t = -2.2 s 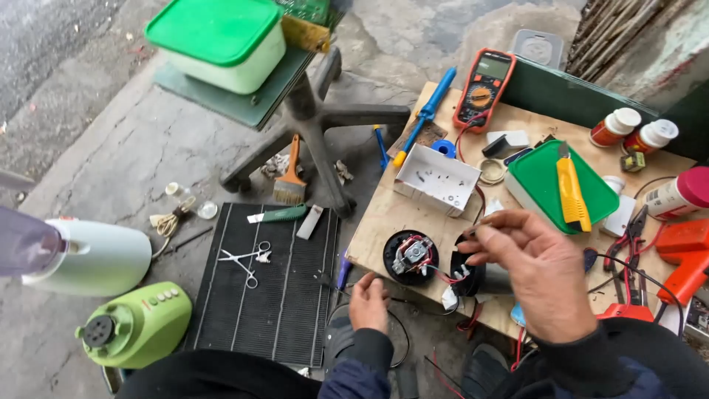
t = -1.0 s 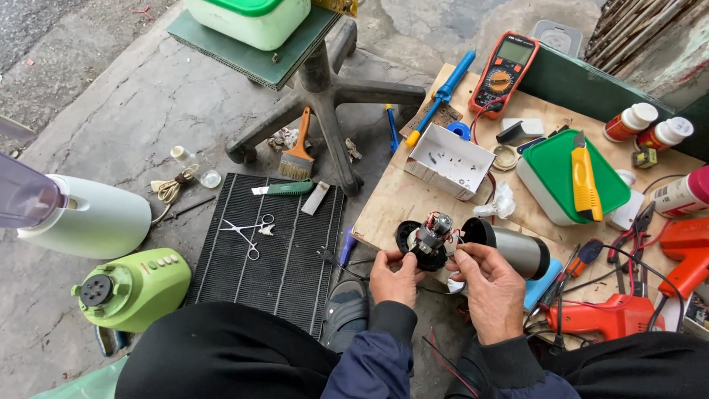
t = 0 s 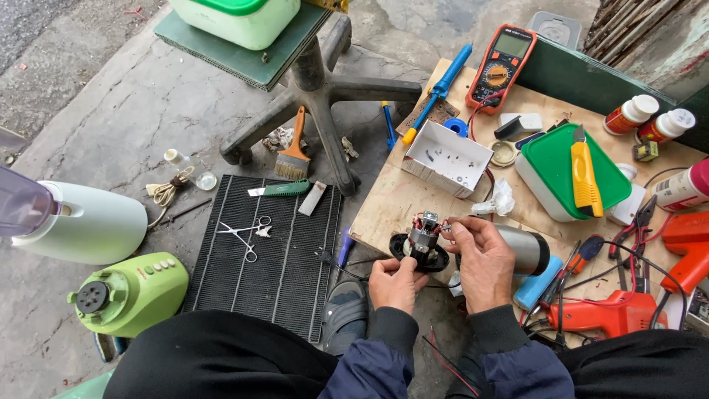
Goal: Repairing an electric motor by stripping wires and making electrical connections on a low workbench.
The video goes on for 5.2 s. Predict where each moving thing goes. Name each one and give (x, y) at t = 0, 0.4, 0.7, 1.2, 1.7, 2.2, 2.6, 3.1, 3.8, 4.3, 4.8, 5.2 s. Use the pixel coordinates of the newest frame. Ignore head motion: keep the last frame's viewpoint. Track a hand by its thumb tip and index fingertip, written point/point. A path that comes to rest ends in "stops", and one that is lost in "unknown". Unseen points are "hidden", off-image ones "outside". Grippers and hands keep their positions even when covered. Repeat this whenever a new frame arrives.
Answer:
small electric motor on a round black base: (422, 243) (424, 234) (421, 221) (414, 204) (414, 204) (428, 236) (428, 246) stops
left hand: (413, 261)/(404, 264) (425, 243)/(413, 255) (412, 224)/(386, 231) (412, 209)/(394, 216) (422, 207)/(391, 196) (427, 236)/(409, 226) (433, 242)/(413, 228) (433, 242)/(417, 231) (437, 244)/(420, 232) (443, 247)/(422, 233) (447, 251)/(424, 234) (429, 247)/(420, 224)
right hand: (455, 226)/(458, 219) (452, 216)/(451, 211) (455, 202)/(454, 201) (435, 179)/(433, 179) (423, 190)/(422, 190) (441, 217)/(440, 214) (441, 228)/(441, 225) (439, 227)/(438, 225) (443, 233)/(442, 232) (445, 232)/(443, 232) (441, 235)/(439, 229) (441, 244)/(439, 235)

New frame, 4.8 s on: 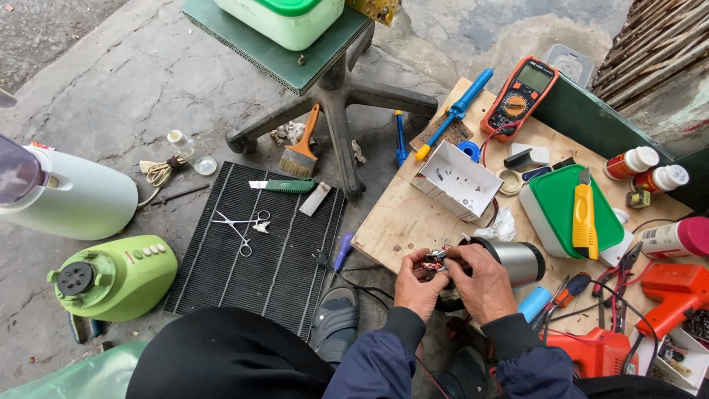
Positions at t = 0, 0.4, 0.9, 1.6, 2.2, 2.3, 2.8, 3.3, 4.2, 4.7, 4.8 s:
small electric motor on a round black base: (435, 269) (434, 273) (432, 277) (431, 286) stops
left hand: (450, 276)/(428, 254) (435, 270)/(426, 245) (430, 260)/(424, 246) (426, 266)/(422, 248) (424, 267)/(421, 248) (424, 267)/(422, 249) (426, 265)/(422, 249) (427, 261)/(423, 251) (432, 250)/(428, 250) stops
right hand: (448, 260)/(447, 254) (449, 271)/(446, 261) (440, 272)/(438, 262) (460, 247)/(450, 238) (438, 257)/(430, 253) (437, 258)/(431, 253) (441, 251)/(442, 251) (434, 255)/(437, 252) (440, 255)/(437, 247) stops

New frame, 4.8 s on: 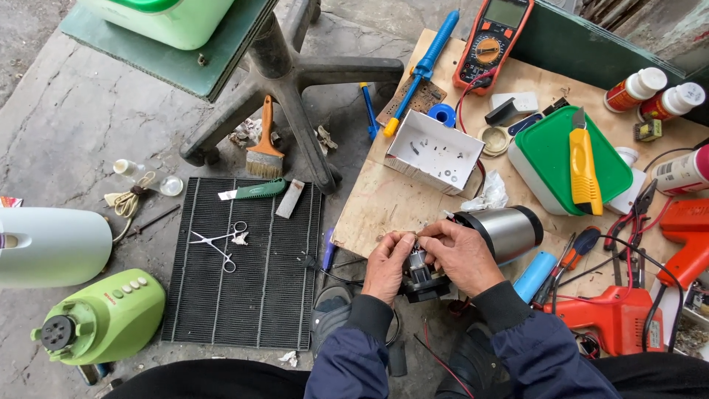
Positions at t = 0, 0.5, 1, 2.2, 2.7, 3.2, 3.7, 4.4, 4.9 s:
left hand: (414, 236)/(415, 238) (415, 237)/(418, 239) (415, 236)/(418, 237) (412, 235)/(416, 242) (413, 236)/(416, 240) (417, 236)/(420, 241) (417, 237)/(419, 242) (416, 240)/(420, 240) (427, 247)/(424, 241)

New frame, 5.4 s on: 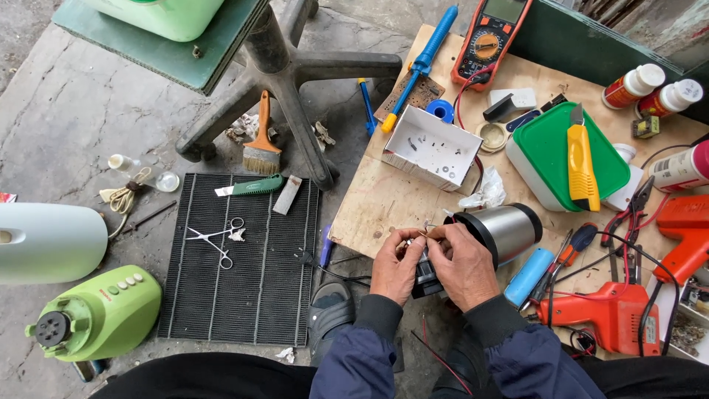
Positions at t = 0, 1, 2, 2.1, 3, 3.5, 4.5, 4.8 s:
left hand: (423, 238)/(423, 235) (423, 234)/(423, 229) (417, 237)/(420, 235) (418, 232)/(422, 231) (415, 248)/(416, 228) (413, 252)/(414, 232) (408, 255)/(407, 240) (408, 255)/(406, 242)
right hand: (432, 240)/(431, 238) (434, 232)/(431, 233) (432, 232)/(432, 233) (434, 231)/(433, 231) (431, 249)/(428, 251) (429, 247)/(425, 252) stops

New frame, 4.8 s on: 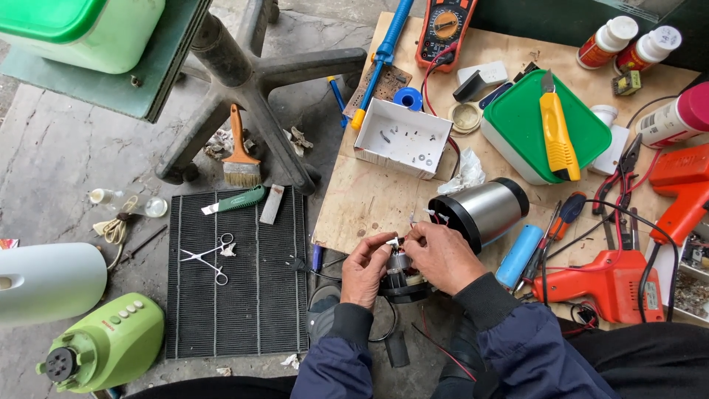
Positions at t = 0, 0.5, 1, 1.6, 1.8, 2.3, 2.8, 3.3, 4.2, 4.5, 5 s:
small electric motor on a round black base: (399, 273) (398, 273) (398, 272) (399, 273) (399, 273) (399, 274) (398, 273) (398, 273) (417, 271) stops
left hand: (391, 248)/(390, 235) (387, 248)/(393, 232) (389, 248)/(390, 235) (389, 250)/(388, 237) (389, 250)/(387, 237) (389, 249)/(387, 237) (390, 250)/(387, 238) (389, 249)/(388, 237) (402, 244)/(402, 234) stops
right hand: (406, 238)/(406, 248) (406, 239)/(405, 249) (407, 239)/(405, 248) (409, 238)/(407, 247) (408, 239)/(406, 247) (407, 241)/(405, 248) (405, 241)/(402, 248) (403, 241)/(401, 245) (502, 237)/(495, 231) (307, 248)/(311, 237) (671, 211)/(683, 179)

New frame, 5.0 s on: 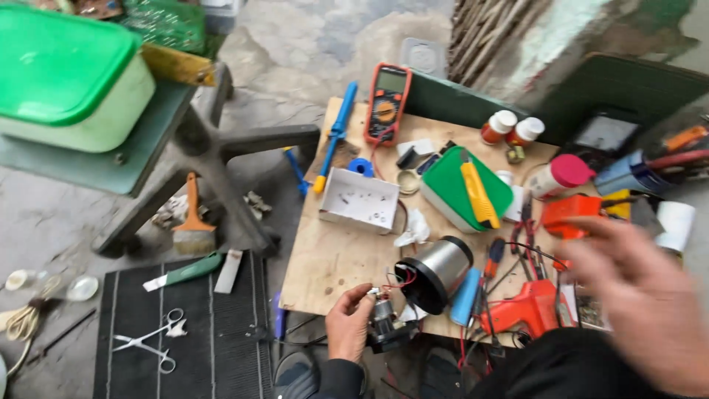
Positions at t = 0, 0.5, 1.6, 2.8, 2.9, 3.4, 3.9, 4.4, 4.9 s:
small electric motor on a round black base: (387, 320) (382, 305) (381, 304) (381, 307) (382, 308) (371, 324) (376, 332) (381, 341) (379, 345)
metal tweezers: hidden hidden hidden (481, 252) (420, 253) (377, 248) (411, 305) (401, 306) (409, 335)
left hand: (372, 295)/(371, 287) (367, 284)/(362, 275) (366, 285)/(362, 276) (365, 287)/(359, 276) (364, 287)/(360, 277) (352, 303)/(350, 295) (356, 313)/(352, 303) (364, 322)/(359, 314) (364, 322)/(359, 315)
right hand: (567, 248)/(568, 226) (487, 280)/(482, 273) (552, 249)/(544, 248) (514, 241)/(521, 226) (437, 239)/(434, 232) (367, 254)/(366, 250) (402, 309)/(401, 299) (391, 312)/(392, 304) (387, 335)/(384, 324)

